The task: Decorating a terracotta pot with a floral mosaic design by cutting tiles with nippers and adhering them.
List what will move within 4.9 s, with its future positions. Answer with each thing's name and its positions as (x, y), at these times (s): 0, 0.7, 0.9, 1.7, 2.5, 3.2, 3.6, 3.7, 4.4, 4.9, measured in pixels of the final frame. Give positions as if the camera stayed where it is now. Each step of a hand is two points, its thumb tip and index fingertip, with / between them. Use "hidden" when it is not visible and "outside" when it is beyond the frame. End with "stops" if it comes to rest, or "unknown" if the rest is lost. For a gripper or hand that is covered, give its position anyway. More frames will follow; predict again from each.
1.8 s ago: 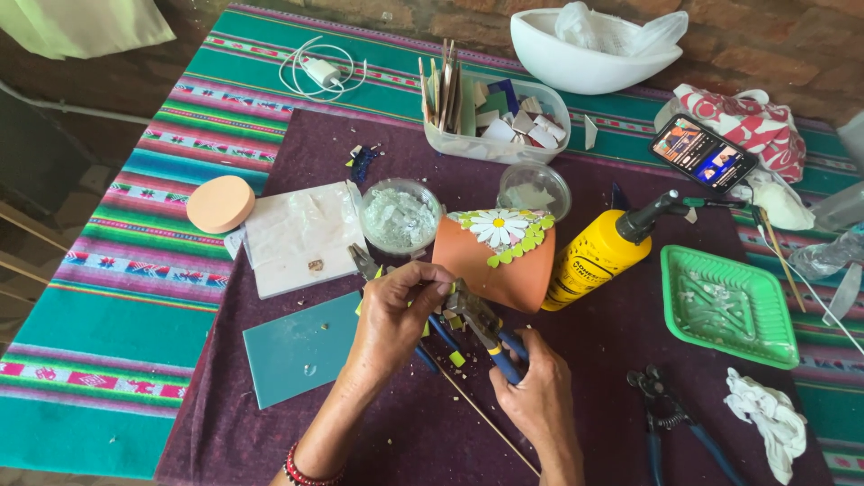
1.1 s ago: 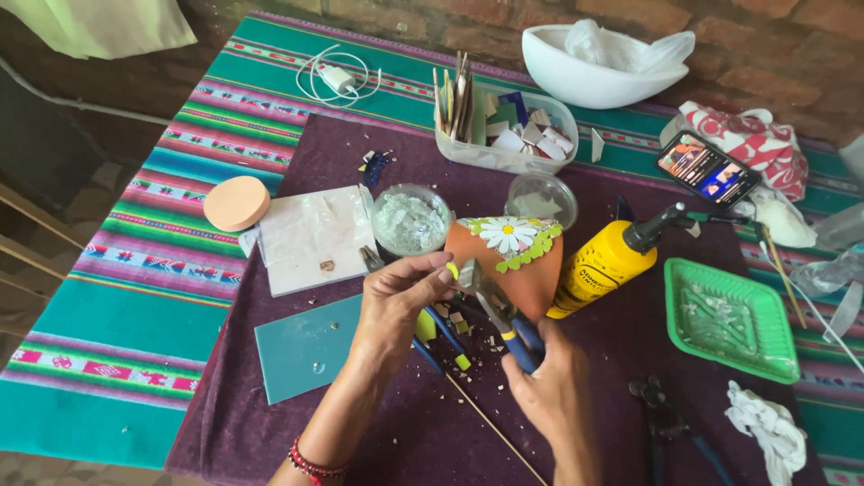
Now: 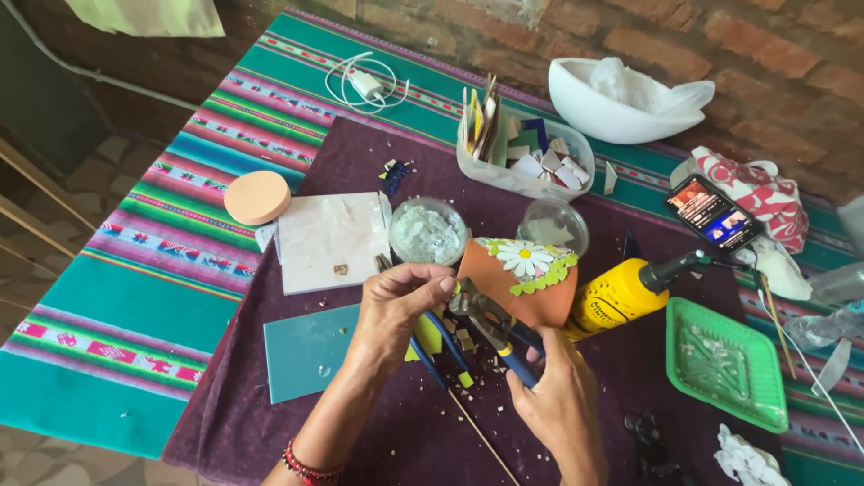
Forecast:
blue and yellow handled tile nippers: (502, 335) (501, 331) (501, 328) (513, 330) (516, 324) (520, 327) (513, 332) (511, 335) stops
left hand: (451, 283)/(451, 277) (451, 283)/(450, 277) (448, 281)/(444, 274) (454, 284)/(450, 283) (457, 288)/(456, 277) (448, 286)/(459, 269) (454, 286)/(452, 275) (450, 285)/(449, 271) (460, 293)/(458, 287) (461, 293)/(461, 291)
right hand: (515, 373)/(533, 355) (514, 363)/(529, 352) (511, 356)/(536, 356) (526, 365)/(538, 335) (518, 350)/(537, 366) (523, 356)/(536, 363) (522, 365)/(533, 349) (519, 368)/(535, 355) (515, 370)/(531, 347) (513, 372)/(529, 358)

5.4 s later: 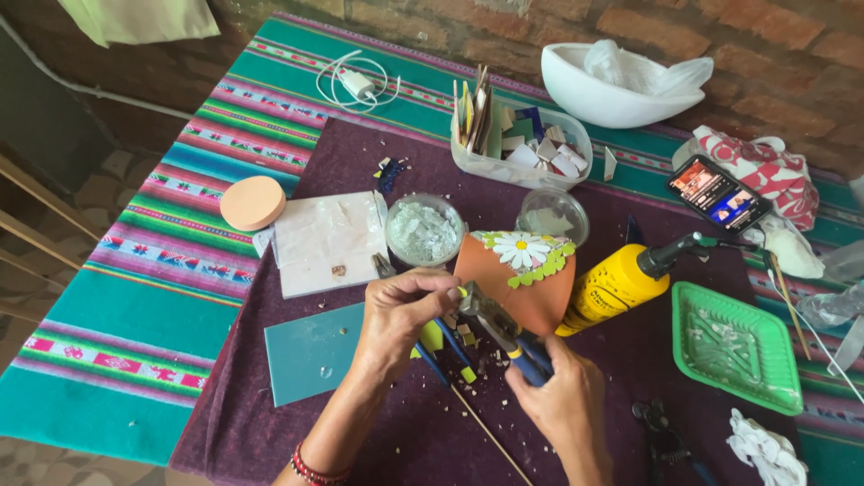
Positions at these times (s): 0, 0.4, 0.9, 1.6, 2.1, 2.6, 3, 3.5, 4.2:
right hand: (517, 365)/(536, 364) (527, 366)/(539, 356) (528, 371)/(546, 341) (526, 375)/(547, 333) (528, 372)/(549, 332) (537, 366)/(548, 338) (535, 371)/(546, 343) (536, 370)/(546, 344) (534, 370)/(545, 354)

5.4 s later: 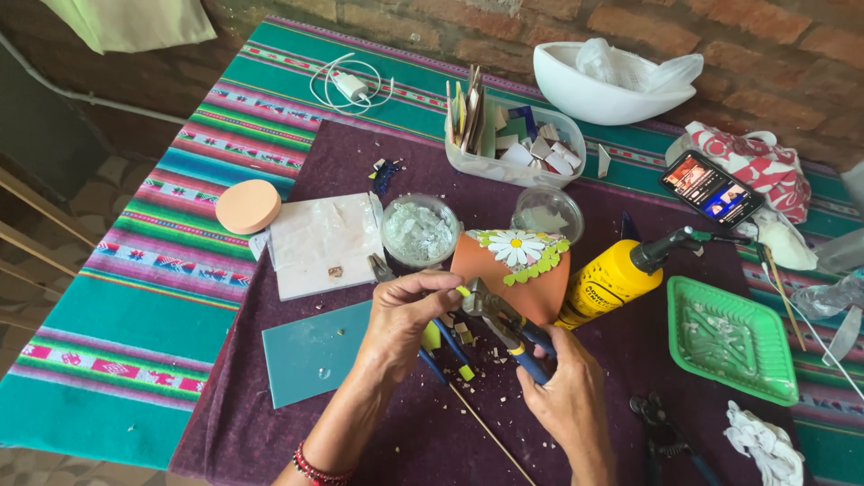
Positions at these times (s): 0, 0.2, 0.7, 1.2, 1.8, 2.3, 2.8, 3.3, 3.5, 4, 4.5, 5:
blue and yellow handled tile nippers: (512, 333) (514, 337) (524, 331) (515, 334) (515, 336) (514, 337) (528, 339) (516, 347) (518, 348) (502, 339) (357, 322) (304, 318)
small lime green tile piece: (463, 290) (464, 294) (458, 288) (467, 292) (468, 296) (460, 291) hidden hidden hidden hidden hidden (312, 367)
left hand: (459, 296)/(457, 281) (457, 298)/(459, 284) (458, 294)/(463, 276) (462, 296)/(461, 288) (464, 300)/(463, 292) (458, 293)/(458, 285) (485, 364)/(493, 350) (495, 374)/(499, 361) (498, 372)/(501, 361) (492, 354)/(492, 350) (348, 368)/(346, 366) (308, 372)/(307, 368)
right hand: (527, 365)/(534, 344) (528, 364)/(536, 355) (537, 365)/(546, 344) (528, 369)/(541, 341) (531, 368)/(540, 352) (526, 369)/(535, 353) (515, 356)/(521, 350) (499, 365)/(510, 354) (499, 364)/(511, 354) (492, 353)/(505, 342) (362, 354)/(364, 344) (322, 355)/(335, 341)

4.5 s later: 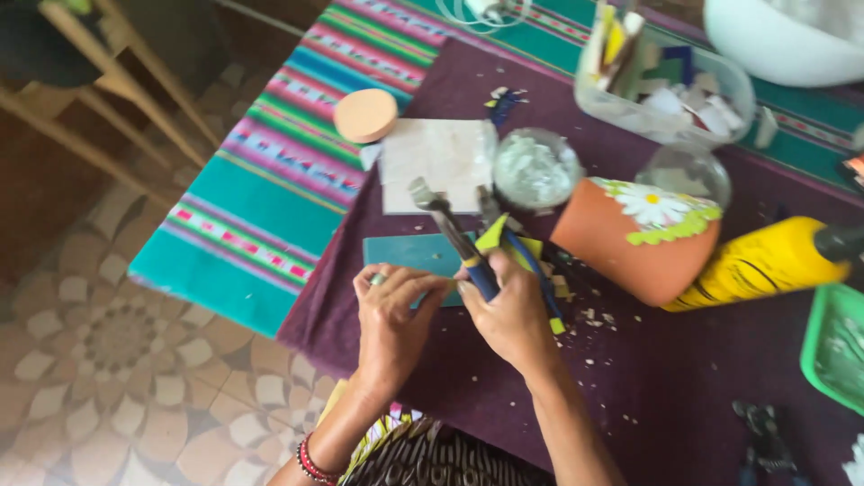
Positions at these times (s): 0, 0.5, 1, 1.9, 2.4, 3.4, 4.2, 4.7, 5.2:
blue and yellow handled tile nippers: (463, 247) (408, 232) (423, 224) (581, 263) (602, 280) (586, 287) (589, 289) (580, 288) (582, 289)
small lime green tile piece: (556, 325) (556, 325) (556, 325) (561, 326) (571, 255) (559, 228) (544, 224) (553, 231) (554, 234)
left hand: (448, 289)/(448, 286) (406, 285)/(406, 281) (408, 281)/(404, 283) (555, 330)/(545, 323) (581, 261)/(575, 243) (553, 233)/(551, 225) (539, 225)/(536, 219) (544, 230)/(543, 224) (547, 233)/(548, 226)
right hand: (463, 279)/(466, 270) (420, 272)/(433, 262) (431, 262)/(437, 255) (575, 292)/(592, 294) (593, 304)/(613, 319) (593, 323)/(607, 313) (588, 318)/(607, 312) (584, 324)/(600, 299) (589, 325)/(600, 310)

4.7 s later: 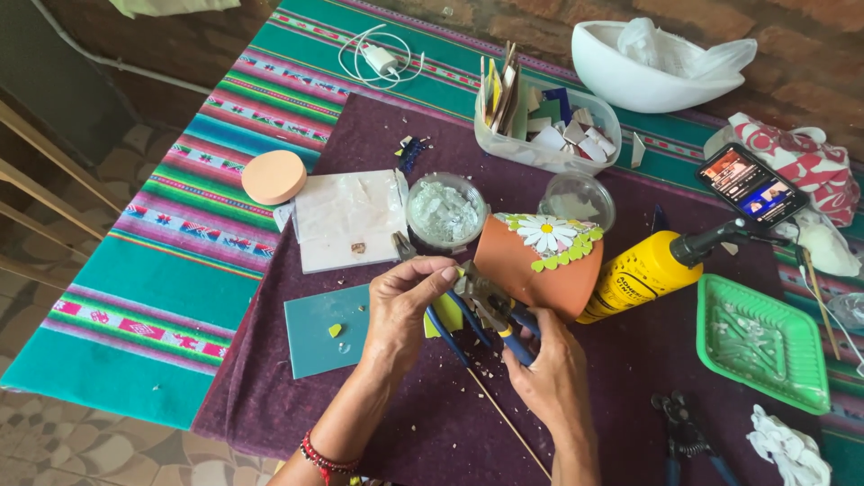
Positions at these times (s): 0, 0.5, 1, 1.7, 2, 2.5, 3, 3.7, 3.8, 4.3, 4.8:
right hand: (510, 350)/(521, 323) (515, 351)/(523, 334) (515, 353)/(525, 342) (513, 349)/(526, 339) (515, 351)/(527, 336) (515, 355)/(528, 342) (517, 353)/(523, 332) (518, 351)/(530, 348) (517, 352)/(529, 344) (518, 354)/(524, 335) (519, 352)/(530, 339)

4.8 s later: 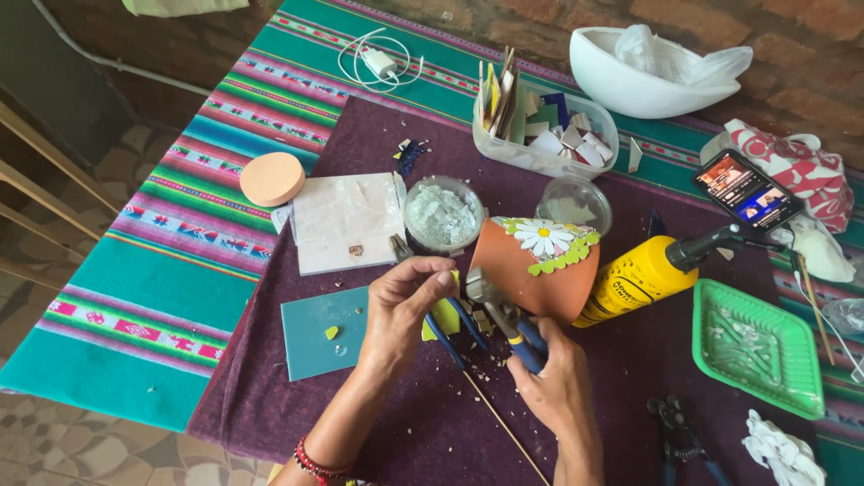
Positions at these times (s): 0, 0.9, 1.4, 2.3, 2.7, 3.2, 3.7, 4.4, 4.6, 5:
blue and yellow handled tile nippers: (510, 327) (520, 337) (506, 336) stops
small lime green tile piece: (454, 275) (470, 287) (469, 297) (463, 296) (463, 298) (462, 304) (463, 306) (458, 290) stops
left hand: (449, 277)/(453, 268) (467, 290)/(468, 285) (462, 301)/(462, 291) (457, 299)/(458, 291) (456, 299)/(462, 292) (456, 303)/(465, 298) (459, 304)/(466, 299) (451, 295)/(451, 288) (451, 294)/(449, 290) (456, 302)/(456, 292)
right hand: (515, 356)/(527, 343) (533, 371)/(541, 353) (518, 373)/(528, 342) (516, 371)/(531, 368) (521, 373)/(532, 349) (524, 374)/(530, 344) (518, 373)/(536, 367) (519, 374)/(527, 359) (515, 373)/(522, 357) (514, 376)/(522, 346)

